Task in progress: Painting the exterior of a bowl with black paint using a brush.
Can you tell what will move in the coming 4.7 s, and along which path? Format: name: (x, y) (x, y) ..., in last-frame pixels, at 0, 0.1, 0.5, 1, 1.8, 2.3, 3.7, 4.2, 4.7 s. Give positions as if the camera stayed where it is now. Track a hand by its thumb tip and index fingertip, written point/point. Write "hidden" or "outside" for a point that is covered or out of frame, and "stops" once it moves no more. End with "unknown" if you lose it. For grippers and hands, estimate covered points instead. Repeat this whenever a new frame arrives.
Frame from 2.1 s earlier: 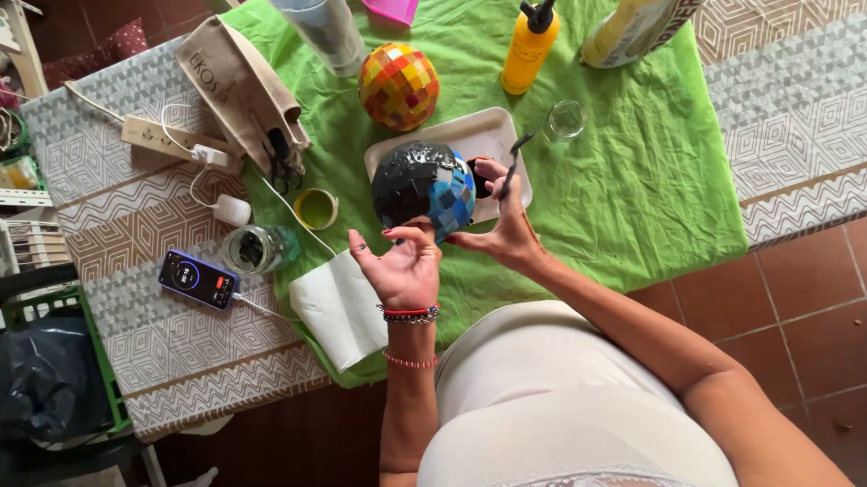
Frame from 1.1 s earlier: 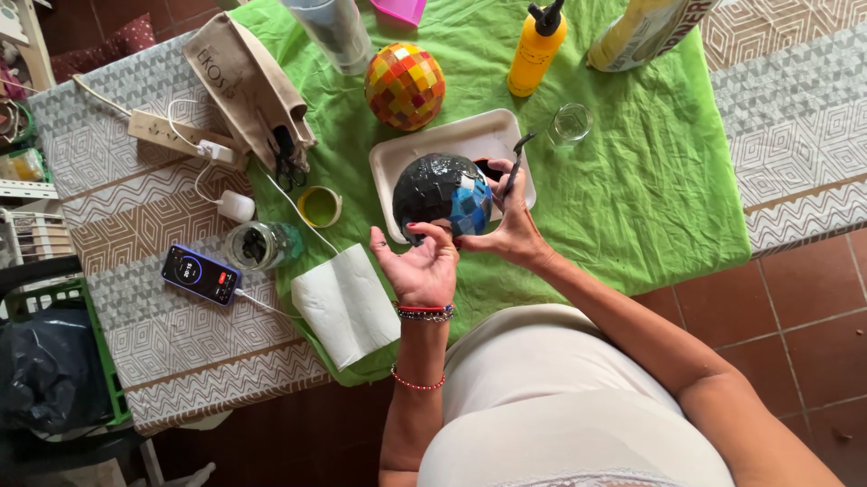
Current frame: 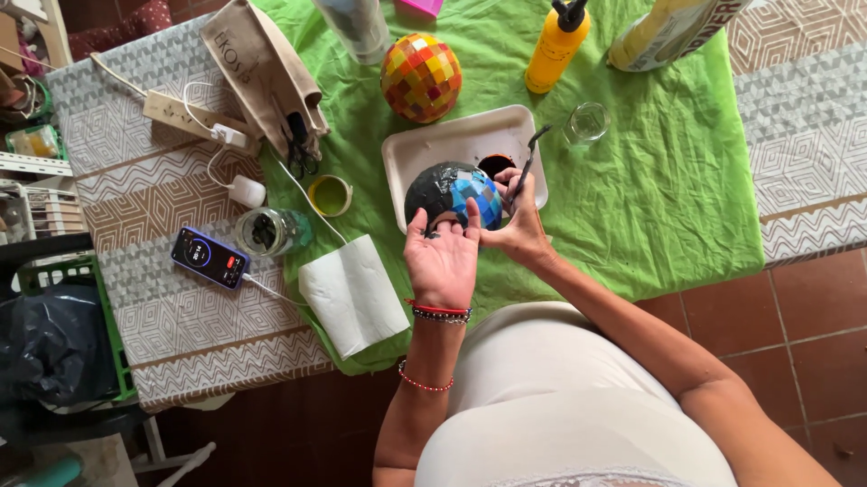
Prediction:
blue mosaic round bowl, partly painted black: (454, 199) (454, 201) (455, 201) (456, 197) (454, 197) (449, 194) (462, 191) (466, 191) (428, 182)
blue-handled spoon-like paint applicator: (526, 169) (524, 169) (520, 170) (530, 164) (524, 162) (526, 162) (523, 159) (531, 151) (548, 182)
left hand: (419, 202)/(436, 192) (422, 202)/(436, 194) (421, 190)/(434, 190) (442, 200)/(444, 193) (440, 193)/(439, 184) (462, 201)/(450, 208) (423, 191)/(460, 195) (394, 193)/(443, 200) (356, 222)/(404, 209)
right hand: (466, 231)/(509, 193) (467, 228)/(508, 194) (459, 238)/(499, 198) (471, 224)/(505, 192) (465, 226)/(499, 194) (467, 222)/(503, 191) (459, 224)/(508, 181) (458, 224)/(506, 178) (562, 192)/(564, 196)

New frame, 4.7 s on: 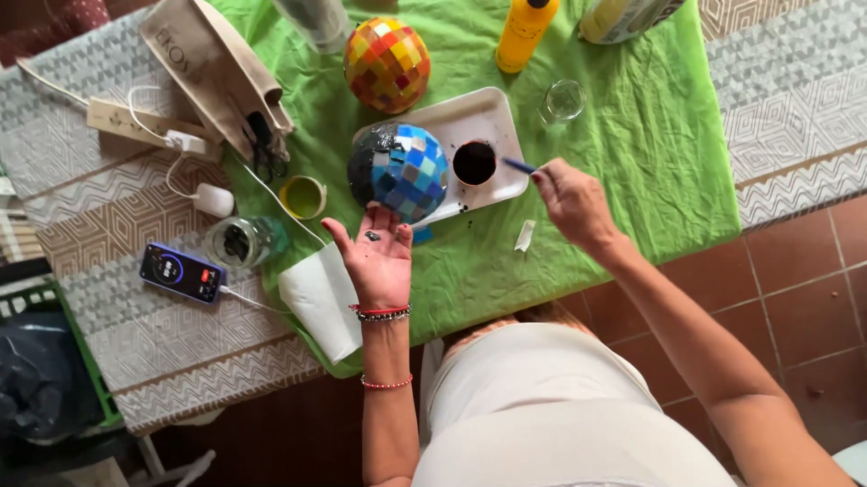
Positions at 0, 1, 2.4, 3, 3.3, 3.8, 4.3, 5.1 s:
blue mosaic round bowl, partly painted black: (398, 172) (397, 175) (408, 179) (420, 175) (418, 175) (423, 177) (426, 174) (429, 183)
blue-handled spoon-like paint applicator: (522, 166) (503, 173) (471, 165) (472, 183) stops
left hand: (322, 219)/(374, 202) (333, 227)/(373, 209) (346, 218)/(391, 203) (369, 212)/(406, 203) (366, 214)/(403, 209) (373, 218)/(411, 209) (371, 226)/(406, 213) (381, 225)/(412, 219)
right hand: (537, 177)/(538, 180) (511, 169)/(511, 176) (520, 175)/(514, 162) (514, 208)/(507, 194) (513, 207)/(504, 195) (509, 205)/(500, 193) (512, 211)/(503, 203) (506, 204)/(494, 193)

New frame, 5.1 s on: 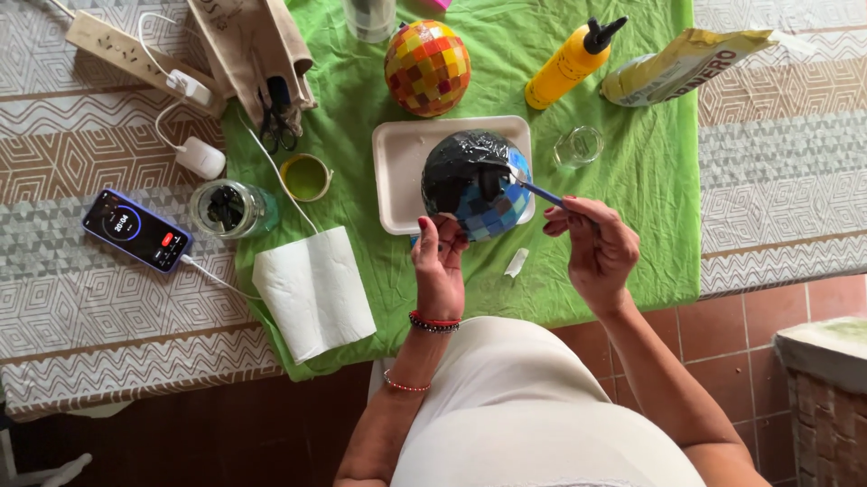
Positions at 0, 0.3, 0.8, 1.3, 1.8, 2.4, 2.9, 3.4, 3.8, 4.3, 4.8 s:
blue-handled spoon-like paint applicator: (538, 191) (536, 186) (522, 202) (524, 203) (520, 207) (516, 217) (522, 209) (530, 186) (517, 196) (508, 218) (522, 207)
left hand: (419, 217)/(448, 217) (422, 216)/(450, 217) (427, 217)/(456, 217) stops
right hand: (571, 212)/(561, 200) (564, 214)/(555, 197) (548, 232)/(538, 213) (552, 234)/(543, 212) (543, 239)/(534, 217) (544, 246)/(533, 227) (557, 234)/(543, 217) (561, 210)/(547, 193) (549, 222)/(535, 205) (543, 241)/(528, 225) (557, 231)/(542, 217)

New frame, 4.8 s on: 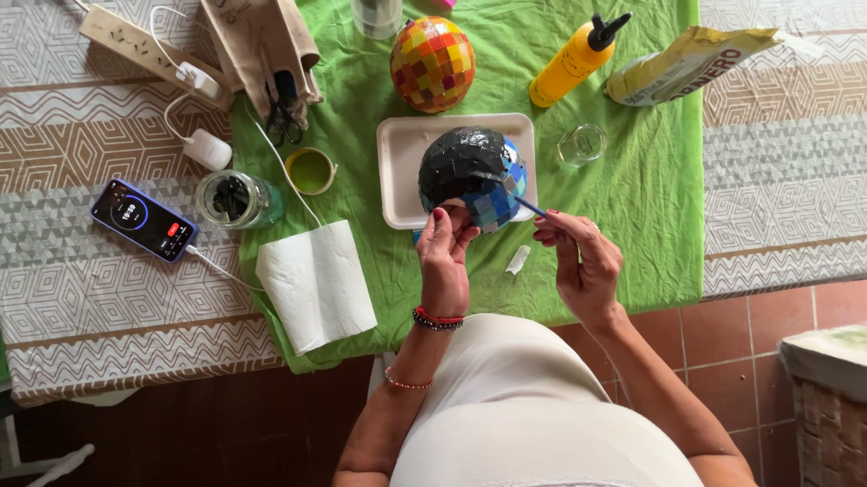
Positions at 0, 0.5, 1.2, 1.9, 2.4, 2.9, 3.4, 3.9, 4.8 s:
blue-handled spoon-like paint applicator: (526, 203) (521, 213) (540, 180) (532, 205) (537, 194) (538, 186) (536, 201) (530, 204) (534, 192)
left hand: (436, 209)/(460, 205) (431, 207)/(454, 202) (427, 210)/(452, 205) (418, 205)/(441, 201) (416, 208)/(439, 203) (416, 206)/(440, 205) (412, 209)/(435, 205) stops
right hand: (560, 227)/(544, 212) (559, 237)/(545, 223) (570, 211)/(562, 187) (563, 237)/(552, 216) (573, 221)/(563, 203) (567, 213)/(558, 195) (569, 227)/(561, 209) (560, 227)/(551, 210) (566, 214)/(558, 199)

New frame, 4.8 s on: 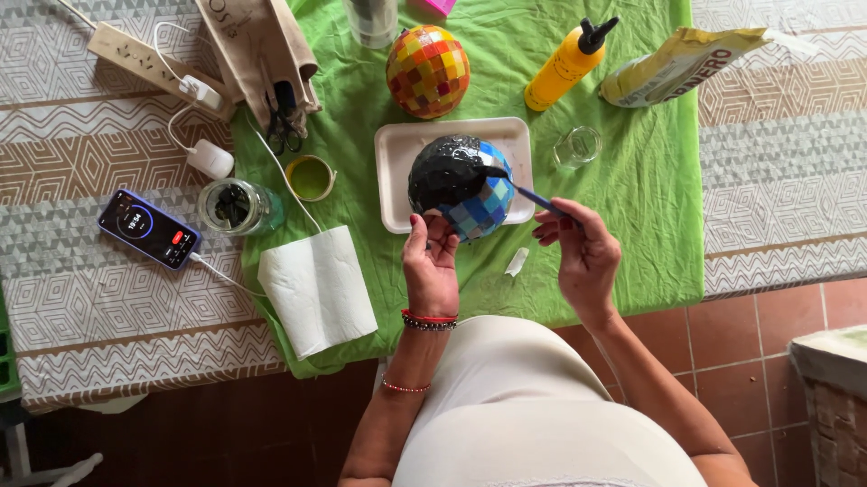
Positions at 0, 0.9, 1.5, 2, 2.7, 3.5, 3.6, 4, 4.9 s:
blue-handled spoon-like paint applicator: (531, 195) (539, 191) (538, 194) (529, 184) (539, 173) (546, 182) (545, 185) (547, 178) (538, 189)
right hand: (563, 215)/(555, 201) (576, 208)/(567, 200) (573, 209)/(567, 203) (559, 192)/(552, 185) (579, 178)/(569, 169) (588, 187)/(578, 178) (587, 191)/(578, 181) (587, 188)/(580, 177) (580, 200)/(573, 186)

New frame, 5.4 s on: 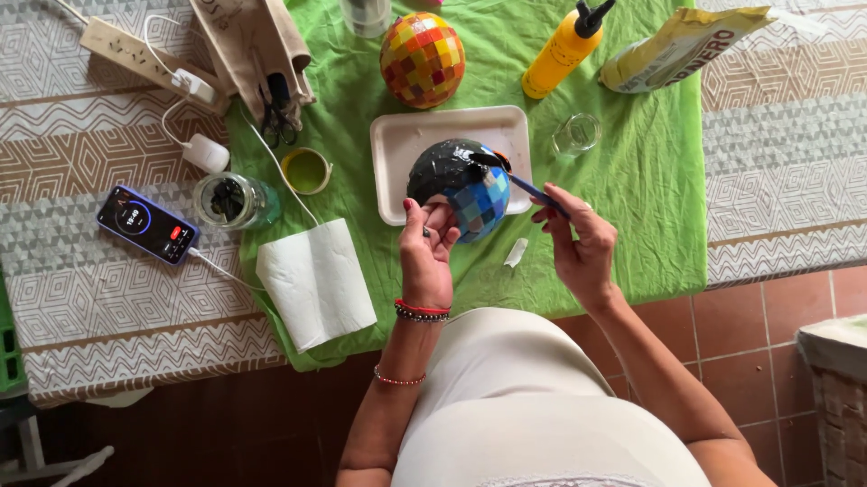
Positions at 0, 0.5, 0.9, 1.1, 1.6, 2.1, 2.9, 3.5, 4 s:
blue mosaic round bowl, partly painted black: (458, 188) (460, 188) (460, 188) (460, 189) (462, 189) (461, 191) (457, 190) (423, 194) (421, 198)
blue-handled spoon-like paint applicator: (524, 185) (511, 205) (513, 202) (520, 198) (512, 201) (514, 200) (539, 175) (505, 181) (506, 188)
left hand: (404, 198)/(441, 194) (406, 192)/(450, 186) (410, 191)/(454, 188) (412, 192)/(455, 189) (412, 190)/(457, 188) (413, 190)/(458, 192) (402, 198)/(442, 197) (368, 199)/(405, 198) (364, 199)/(401, 198)
right hand: (552, 210)/(546, 186) (534, 228)/(525, 208) (541, 226)/(532, 208) (551, 219)/(538, 205) (547, 214)/(530, 207) (549, 211)/(533, 204) (583, 192)/(573, 176) (519, 195)/(510, 183) (535, 194)/(527, 187)

